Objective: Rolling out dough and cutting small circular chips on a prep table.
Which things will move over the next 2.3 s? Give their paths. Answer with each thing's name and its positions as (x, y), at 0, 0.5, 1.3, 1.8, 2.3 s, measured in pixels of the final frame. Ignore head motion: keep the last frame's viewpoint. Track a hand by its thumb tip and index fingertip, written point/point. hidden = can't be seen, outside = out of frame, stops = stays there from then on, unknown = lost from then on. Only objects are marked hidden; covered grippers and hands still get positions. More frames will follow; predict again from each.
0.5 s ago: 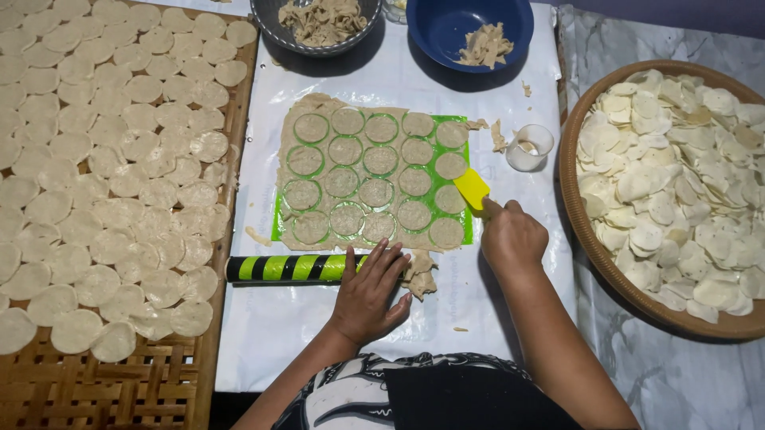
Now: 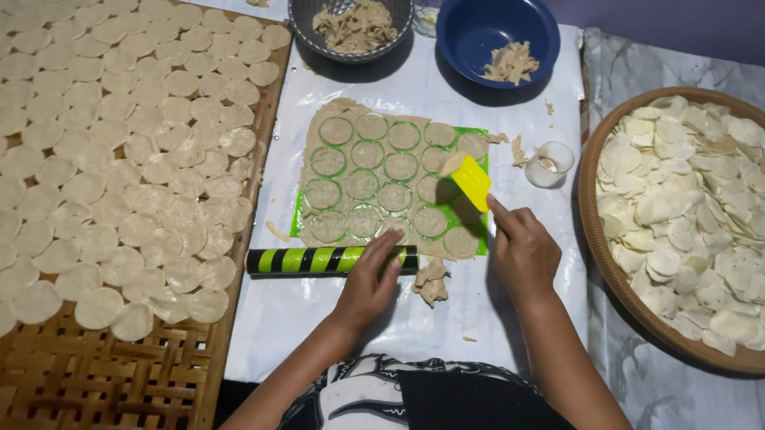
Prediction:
yellow spatula: (473, 184) (400, 235) (346, 250) (343, 252) (342, 266)
round dough disc: (453, 165) (366, 222) (147, 291) (107, 300) (85, 310)
left hand: (400, 263)/(405, 234) (347, 220)/(355, 213) (152, 294)/(150, 278) (96, 318)/(83, 305) (103, 332)/(26, 317)
right hand: (506, 224)/(490, 199) (450, 268)/(424, 243) (394, 272)/(373, 255) (394, 275)/(371, 256) (396, 288)/(370, 270)

